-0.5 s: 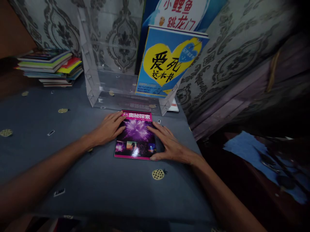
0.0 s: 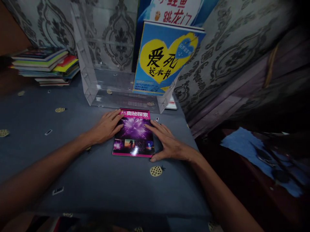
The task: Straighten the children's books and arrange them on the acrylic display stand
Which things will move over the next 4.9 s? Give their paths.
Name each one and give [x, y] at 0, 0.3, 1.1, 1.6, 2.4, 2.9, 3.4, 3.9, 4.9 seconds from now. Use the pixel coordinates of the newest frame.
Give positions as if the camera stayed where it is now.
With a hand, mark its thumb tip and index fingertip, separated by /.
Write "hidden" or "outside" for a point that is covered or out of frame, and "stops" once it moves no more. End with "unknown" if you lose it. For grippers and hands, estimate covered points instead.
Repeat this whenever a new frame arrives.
left hand: [123, 125]/[124, 116] [122, 125]/[125, 116] [122, 125]/[124, 116] [122, 125]/[123, 116] [122, 125]/[124, 116] [122, 125]/[124, 116] [121, 125]/[125, 118] [139, 156]/[138, 142] [141, 156]/[143, 146]

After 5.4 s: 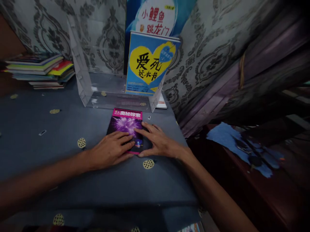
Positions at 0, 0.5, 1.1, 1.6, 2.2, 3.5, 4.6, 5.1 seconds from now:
pink and purple fireworks book: [125, 130] [109, 138] [106, 137] [106, 138] [110, 139] [103, 135] stops
left hand: [133, 155]/[135, 145] [116, 149]/[111, 145] [128, 135]/[123, 133] [129, 136]/[123, 133] [122, 124]/[121, 119] [131, 138]/[125, 133] [131, 137]/[126, 133] [128, 140]/[126, 134]
right hand: [139, 157]/[134, 130] [123, 144]/[118, 138] [143, 125]/[137, 114] [141, 125]/[135, 117] [132, 133]/[129, 129] [138, 125]/[132, 122] [137, 126]/[130, 124] [134, 133]/[127, 132]

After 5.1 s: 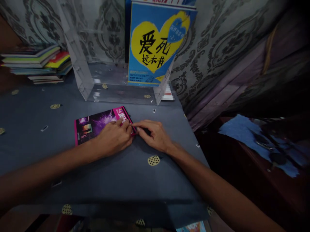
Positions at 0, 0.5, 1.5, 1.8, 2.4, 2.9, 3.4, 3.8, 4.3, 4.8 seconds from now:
pink and purple fireworks book: [104, 131] [104, 128] [106, 128] [110, 131] [107, 135] [105, 134] [101, 138] [103, 140] [103, 140] [104, 138]
left hand: [131, 135]/[128, 129] [131, 132]/[129, 127] [104, 117]/[104, 114] [106, 122]/[102, 120] [106, 169]/[114, 148] [105, 163]/[111, 152] [105, 161]/[111, 154] [104, 160]/[111, 153] [103, 164]/[112, 155] [111, 163]/[110, 156]
right hand: [137, 128]/[129, 127] [136, 131]/[126, 124] [135, 126]/[128, 124] [135, 124]/[130, 120] [135, 126]/[131, 121] [129, 129]/[129, 122] [113, 145]/[117, 132] [113, 147]/[117, 133] [110, 157]/[117, 133] [115, 157]/[118, 130]

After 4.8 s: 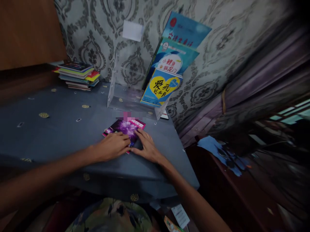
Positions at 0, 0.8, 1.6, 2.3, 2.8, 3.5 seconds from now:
pink and purple fireworks book: [124, 133] [124, 126] [126, 125] stops
left hand: [130, 149]/[127, 146] [123, 141]/[129, 140] [141, 130]/[138, 130] [143, 131]/[139, 130] [134, 119]/[130, 115] [137, 111]/[131, 114]
right hand: [130, 148]/[133, 130] [144, 126]/[141, 123] [156, 122]/[151, 118] [150, 128]/[146, 126] stops

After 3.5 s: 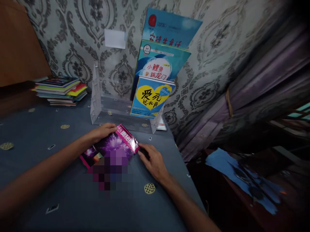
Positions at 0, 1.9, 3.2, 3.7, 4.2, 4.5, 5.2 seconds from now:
pink and purple fireworks book: [109, 152] [122, 156] [129, 148] [125, 140] [101, 93] [103, 84] [121, 81]
right hand: [139, 151]/[136, 146] [148, 140]/[145, 147] [150, 143]/[150, 142] [150, 127]/[150, 126] [147, 89]/[148, 75] [149, 90]/[149, 81] [150, 92]/[150, 85]

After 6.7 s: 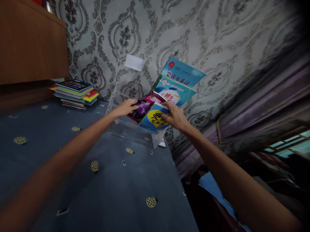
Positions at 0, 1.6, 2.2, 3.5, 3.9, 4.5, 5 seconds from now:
pink and purple fireworks book: [145, 109] [150, 108] [163, 110] [169, 113] [166, 113] [162, 114] [165, 114]
left hand: [140, 107]/[139, 108] [138, 109]/[140, 104] [146, 108]/[148, 106] [162, 108]/[166, 91] [161, 109]/[160, 92] [154, 113]/[150, 112] [158, 110]/[161, 93]
right hand: [161, 114]/[160, 106] [169, 118]/[170, 116] [168, 120]/[169, 118] unknown

